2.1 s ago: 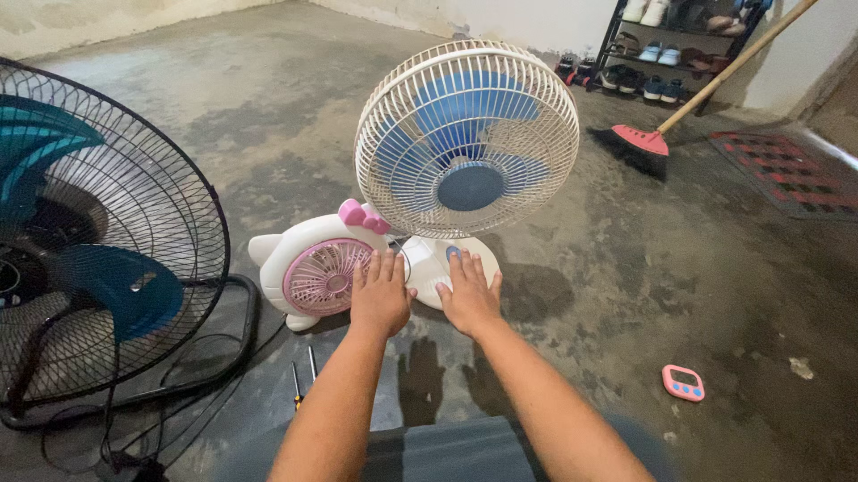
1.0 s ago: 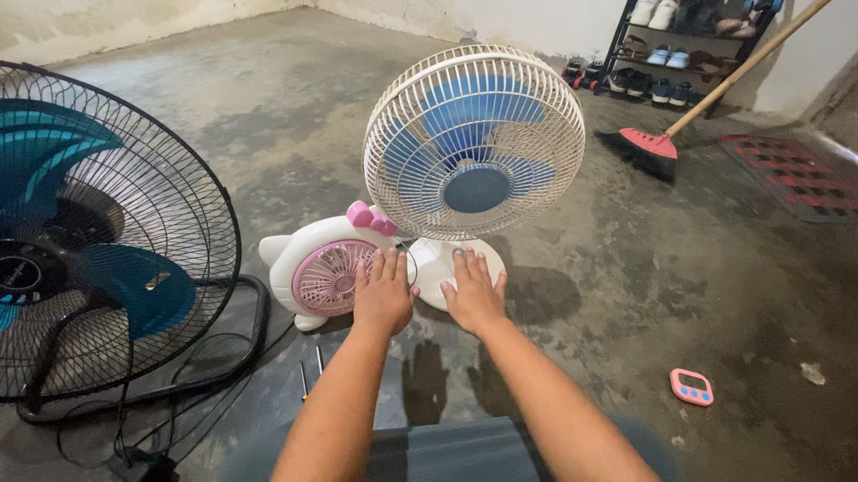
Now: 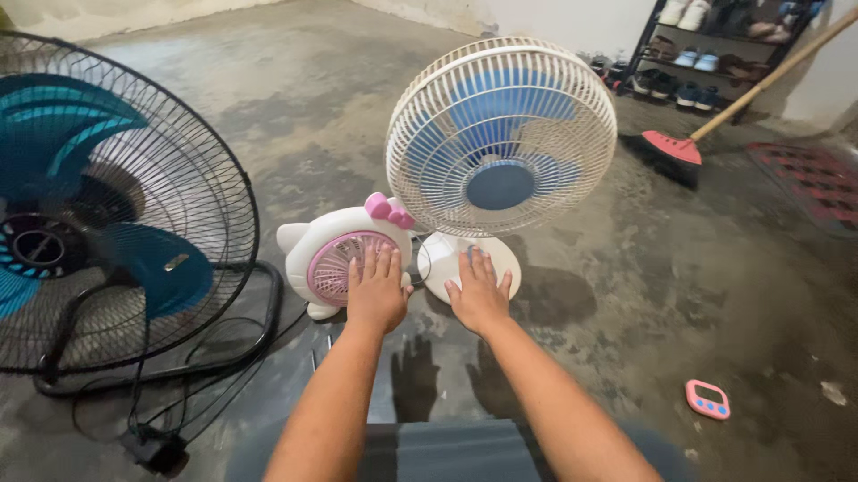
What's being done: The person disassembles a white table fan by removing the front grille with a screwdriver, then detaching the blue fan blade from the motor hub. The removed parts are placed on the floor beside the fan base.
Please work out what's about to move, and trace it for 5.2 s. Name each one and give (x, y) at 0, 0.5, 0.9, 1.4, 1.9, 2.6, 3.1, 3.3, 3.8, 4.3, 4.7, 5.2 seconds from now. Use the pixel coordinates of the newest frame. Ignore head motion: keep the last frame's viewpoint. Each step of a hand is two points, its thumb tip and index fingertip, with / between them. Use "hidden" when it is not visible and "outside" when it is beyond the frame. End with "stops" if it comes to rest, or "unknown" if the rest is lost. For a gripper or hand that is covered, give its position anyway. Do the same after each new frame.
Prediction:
yellow and black screwdriver: (315, 363) (315, 363) (315, 363) (315, 363) (300, 344) (326, 302) (348, 266) (368, 246) (434, 158) (443, 127) (441, 116) (492, 88)
left hand: (410, 285)/(394, 249) (350, 309)/(330, 272) (309, 349)/(290, 306) (306, 346)/(305, 343) (314, 368)/(310, 367) (311, 322)/(309, 319) (354, 289)/(352, 281) (374, 262)/(371, 259) (429, 196)/(430, 168) (460, 148)/(425, 96) (438, 138)/(420, 95) (474, 121)/(473, 103)
right hand: (448, 284)/(464, 253) (391, 307)/(405, 271) (349, 328)/(357, 290) (328, 344)/(331, 311) (318, 353)/(321, 322) (327, 336)/(331, 305) (372, 309)/(378, 278) (398, 289)/(405, 259) (490, 179)/(517, 141) (552, 78)/(569, 61) (536, 98)/(558, 84) (540, 96)/(550, 74)

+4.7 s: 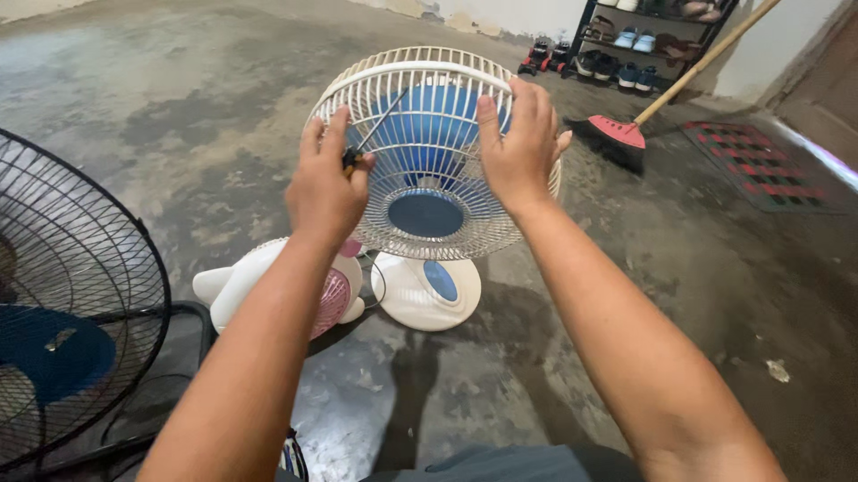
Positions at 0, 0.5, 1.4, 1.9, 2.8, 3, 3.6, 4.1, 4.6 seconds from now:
yellow and black screwdriver: (363, 142) (421, 114) (440, 116) (455, 80) (465, 82) (459, 67) (450, 95) (458, 99) (453, 90)
left hand: (370, 156)/(342, 103) (410, 141)/(407, 118) (439, 144)/(440, 117) (428, 111)/(433, 110) (440, 79)/(446, 77) (427, 65)/(438, 57) (433, 105)/(438, 85) (452, 139)/(442, 112) (440, 131)/(430, 120)
right hand: (484, 104)/(509, 85) (489, 101)/(499, 72) (487, 102)/(491, 71) (491, 110)/(488, 81) (479, 114)/(506, 97) (479, 114)/(507, 97) (468, 116)/(525, 60) (458, 135)/(483, 56) (464, 128)/(481, 56)

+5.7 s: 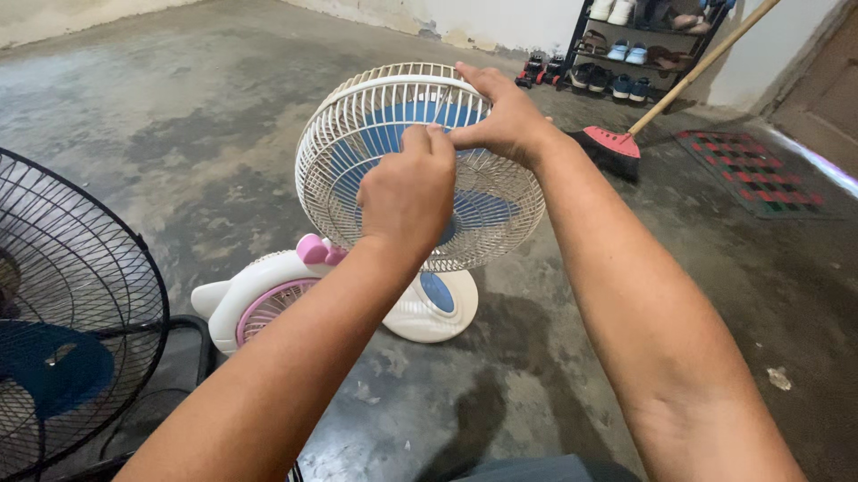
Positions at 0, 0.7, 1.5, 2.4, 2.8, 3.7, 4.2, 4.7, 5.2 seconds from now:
yellow and black screwdriver: (437, 118) (441, 103) (450, 97) (450, 109) (443, 95) (437, 113) (445, 106) (449, 93) (453, 80)
left hand: (433, 162)/(427, 133) (428, 146)/(424, 139) (443, 139)/(439, 131) (445, 146)/(440, 131) (415, 97)/(423, 100) (405, 143)/(421, 131) (432, 142)/(428, 133) (428, 84)/(424, 94) (418, 61)/(423, 65)
right hand: (446, 143)/(459, 64) (446, 140)/(457, 66) (449, 138)/(457, 69) (454, 136)/(468, 67) (460, 150)/(466, 77) (459, 158)/(476, 71) (434, 149)/(470, 76) (447, 159)/(475, 75) (456, 153)/(481, 99)

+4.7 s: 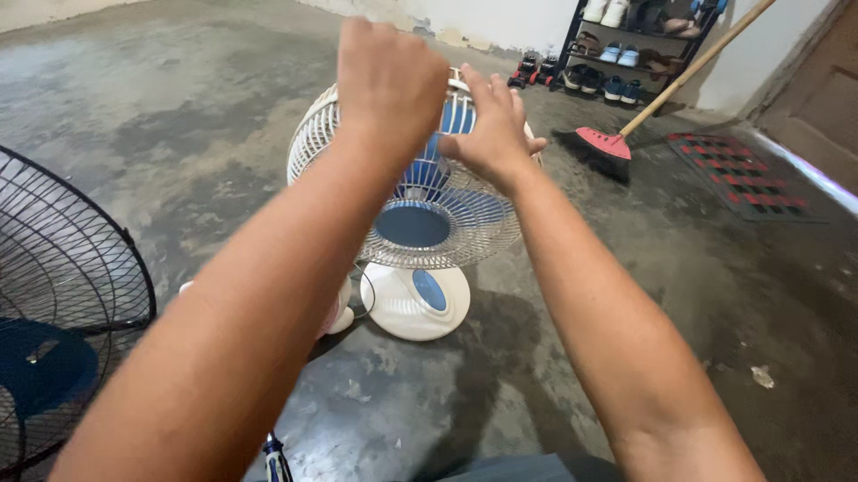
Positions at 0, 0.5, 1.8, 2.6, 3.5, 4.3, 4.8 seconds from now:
yellow and black screwdriver: (443, 85) (447, 73) (446, 106) (445, 74) (452, 85) (413, 76) (313, 104)
left hand: (421, 76)/(417, 86) (411, 52)/(417, 57) (432, 141)/(430, 141) (419, 30)/(421, 26) (441, 36)/(454, 36) (382, 52)/(401, 59) (302, 102)/(323, 107)
right hand: (440, 153)/(469, 68) (449, 146)/(474, 92) (438, 132)/(478, 80) (449, 149)/(473, 87) (445, 161)/(464, 98) (456, 164)/(457, 110) (453, 168)/(441, 102)

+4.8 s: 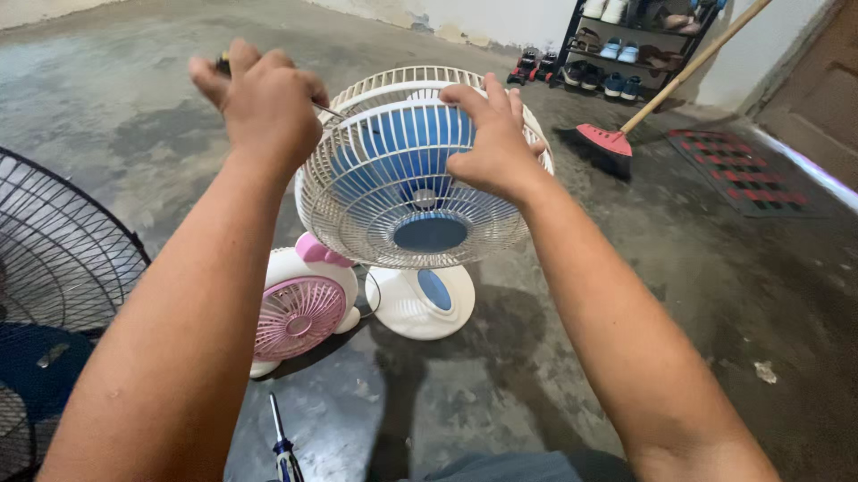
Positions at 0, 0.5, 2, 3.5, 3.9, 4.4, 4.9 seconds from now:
yellow and black screwdriver: (312, 104) (296, 153) (396, 140) (429, 153) (493, 164) (493, 156) (495, 158)
left hand: (301, 103)/(323, 107) (290, 166)/(300, 157) (413, 184)/(372, 120) (448, 183)/(408, 105) (483, 200)/(464, 139) (481, 201)/(463, 131) (477, 209)/(462, 136)
right hand: (456, 168)/(443, 101) (457, 166)/(466, 115) (460, 131)/(481, 117) (516, 168)/(524, 161) (497, 185)/(515, 182) (506, 206)/(531, 167) (513, 216)/(519, 170)

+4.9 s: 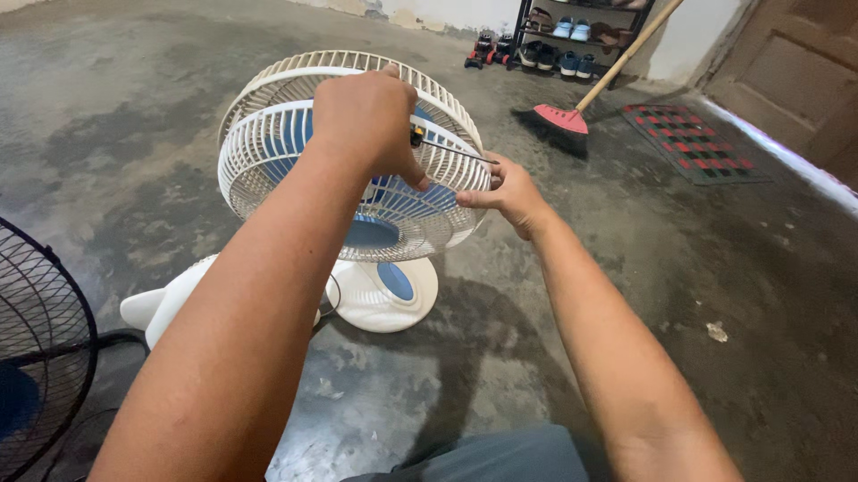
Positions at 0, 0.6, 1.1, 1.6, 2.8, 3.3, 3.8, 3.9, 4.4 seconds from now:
yellow and black screwdriver: (432, 143) (422, 145) (415, 152) (381, 136) (282, 162) (352, 137) (341, 140) (338, 140) (326, 162)
white front fan grille with blue cap: (359, 190) (357, 191) (353, 199) (351, 198) (368, 191) (373, 193) (369, 205) (368, 205) (372, 214)
left hand: (417, 196)/(398, 123) (417, 191)/(395, 115) (411, 197)/(387, 122) (388, 186)/(362, 115) (310, 198)/(267, 136) (365, 172)/(329, 106) (352, 190)/(323, 122) (350, 193)/(324, 124) (338, 207)/(312, 150)
right hand: (461, 201)/(466, 155) (461, 187)/(469, 164) (485, 152)/(471, 146) (487, 149)/(498, 157) (397, 124)/(435, 98) (400, 121)/(422, 97) (456, 121)/(476, 142) (466, 115)/(470, 142) (471, 139)/(474, 152)

